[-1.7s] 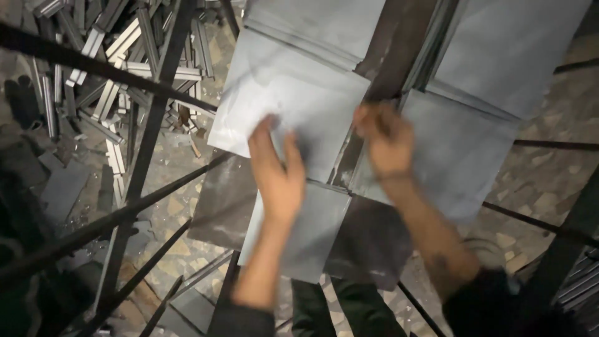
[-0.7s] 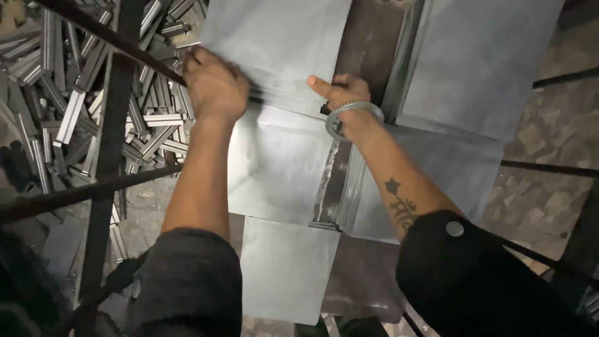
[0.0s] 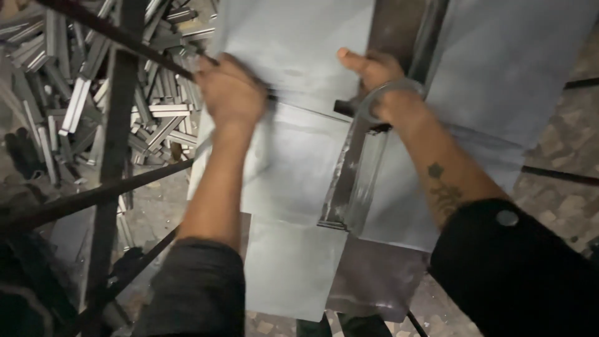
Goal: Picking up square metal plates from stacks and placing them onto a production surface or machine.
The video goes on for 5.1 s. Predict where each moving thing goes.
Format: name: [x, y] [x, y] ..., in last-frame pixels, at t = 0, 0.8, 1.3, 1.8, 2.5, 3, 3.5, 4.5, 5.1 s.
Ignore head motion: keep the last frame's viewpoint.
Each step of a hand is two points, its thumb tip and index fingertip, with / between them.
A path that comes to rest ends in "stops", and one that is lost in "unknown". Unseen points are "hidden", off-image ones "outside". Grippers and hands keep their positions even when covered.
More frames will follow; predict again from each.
bunch of grey metal plates: [295, 45] [335, 98] [326, 298] [310, 331] [284, 280] [290, 279] stops
bunch of grey metal plates: hidden hidden [288, 72] [288, 72] [288, 72] [293, 36] [296, 30] [308, 39] [306, 163]
left hand: [244, 76]/[227, 66] [268, 100]/[260, 116] [279, 285]/[274, 304] [267, 324]/[259, 334] [260, 280]/[246, 259] [267, 65]/[232, 30] [231, 37]/[222, 47] [272, 31]/[233, 37] [259, 177]/[244, 177]
right hand: [347, 53]/[350, 65] [380, 156]/[374, 145] unknown

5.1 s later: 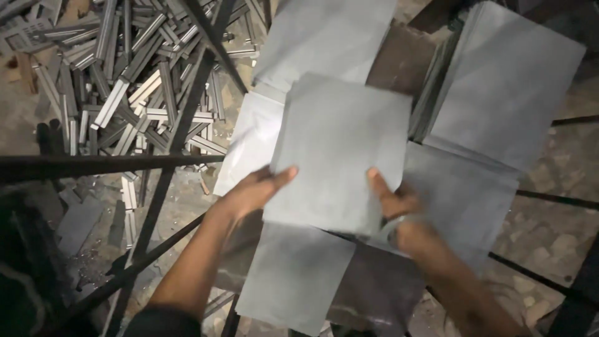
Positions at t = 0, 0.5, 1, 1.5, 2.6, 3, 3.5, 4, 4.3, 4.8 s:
bunch of grey metal plates: [339, 154] [327, 186] [324, 321] outside [510, 253] stops
bunch of grey metal plates: [510, 86] [510, 86] [510, 86] [510, 86] [510, 86] [490, 102] [489, 94] [435, 130] [415, 174] [367, 296]
left hand: [291, 168]/[270, 173] [298, 150]/[273, 173] [282, 326]/outside outside [425, 168]/[411, 160] [443, 113]/[415, 109] [446, 93]/[407, 83] [417, 146]/[377, 140] [410, 188]/[367, 181] [342, 325]/[325, 304]
right hand: [361, 164]/[379, 178] [359, 210]/[363, 225] unknown

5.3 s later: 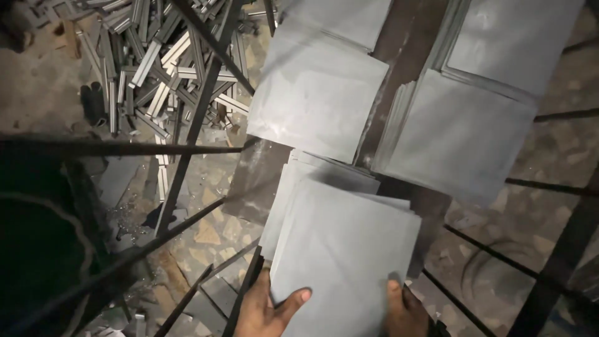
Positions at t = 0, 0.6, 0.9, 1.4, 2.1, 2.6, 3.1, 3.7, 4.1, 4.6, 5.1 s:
bunch of grey metal plates: [342, 264] [329, 215] [320, 217] [321, 214] [319, 216] [320, 219] [324, 235] [338, 250] [342, 250] [390, 327] outside
left hand: [306, 295]/[292, 273] [292, 248]/[269, 258] [297, 256]/[304, 253] [294, 242]/[295, 248] [299, 249]/[306, 253] [294, 253]/[304, 258] [288, 254]/[296, 267] [310, 286]/[329, 295] [287, 267]/[296, 268] outside outside
right hand: [392, 285]/[387, 293] [374, 234]/[396, 218] [341, 189]/[369, 166] [339, 188]/[359, 165] [333, 192]/[356, 170] [338, 204]/[362, 182] [359, 217]/[381, 210] [364, 223]/[383, 215] [361, 219]/[379, 214] [438, 283]/[458, 285] outside

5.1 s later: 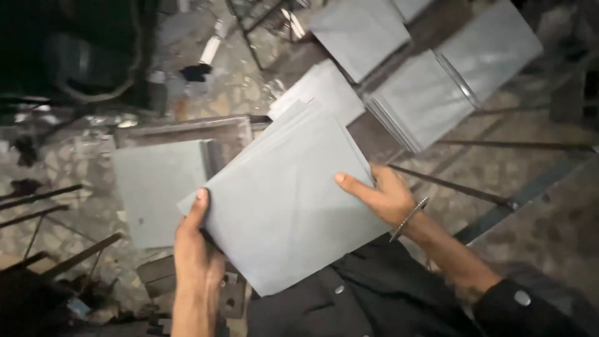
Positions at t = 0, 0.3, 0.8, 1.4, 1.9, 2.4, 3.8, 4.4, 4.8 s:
bunch of grey metal plates: [285, 201] [208, 306] outside outside outside outside outside outside outside
left hand: [201, 197]/[215, 199] [148, 297]/[159, 291] outside outside outside outside outside outside outside
right hand: [341, 184]/[350, 185] [245, 262]/[278, 234] outside/[205, 315] outside outside outside outside outside outside

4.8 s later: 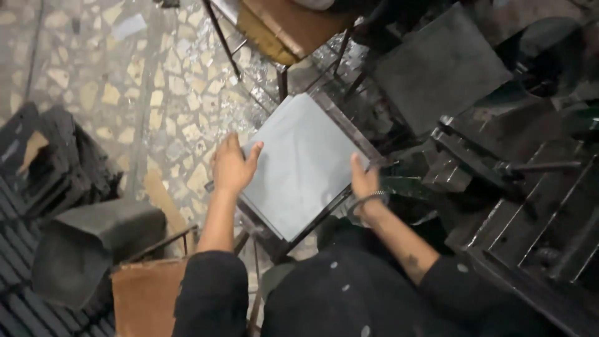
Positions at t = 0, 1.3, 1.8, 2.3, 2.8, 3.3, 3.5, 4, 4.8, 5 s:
bunch of grey metal plates: [299, 167] [298, 170] [344, 145] hidden hidden hidden hidden hidden hidden hidden
left hand: [260, 144]/[235, 136] [273, 114]/[257, 109] unknown
right hand: [348, 152]/[359, 166] [361, 146]/[352, 162] [357, 291]/[347, 290] outside outside outside outside outside outside outside

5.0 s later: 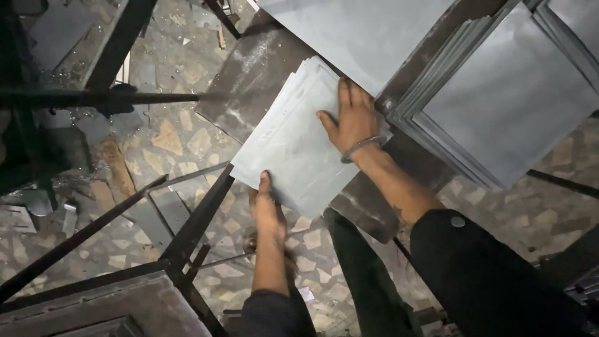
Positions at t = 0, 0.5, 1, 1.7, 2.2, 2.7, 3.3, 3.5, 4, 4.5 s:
stack of grey metal plates: [301, 139] [307, 137] [309, 138] [311, 137] [306, 141] [304, 164] [318, 176] [310, 183] [312, 189] [327, 226]
left hand: [266, 165]/[256, 175] [257, 162]/[253, 169] [269, 168]/[259, 168] [299, 171]/[288, 178] [292, 176]/[279, 185] [282, 190]/[277, 197] [294, 206]/[303, 217] [272, 203]/[281, 211] [260, 194]/[268, 208] [273, 232]/[285, 243]
right hand: [319, 114]/[342, 81] [306, 106]/[335, 73] [308, 104]/[336, 72] [337, 122]/[359, 91] [342, 132]/[375, 114] [341, 162]/[375, 147] [340, 160]/[357, 125] [341, 170]/[366, 146] [335, 169]/[350, 168] [358, 197]/[371, 190]

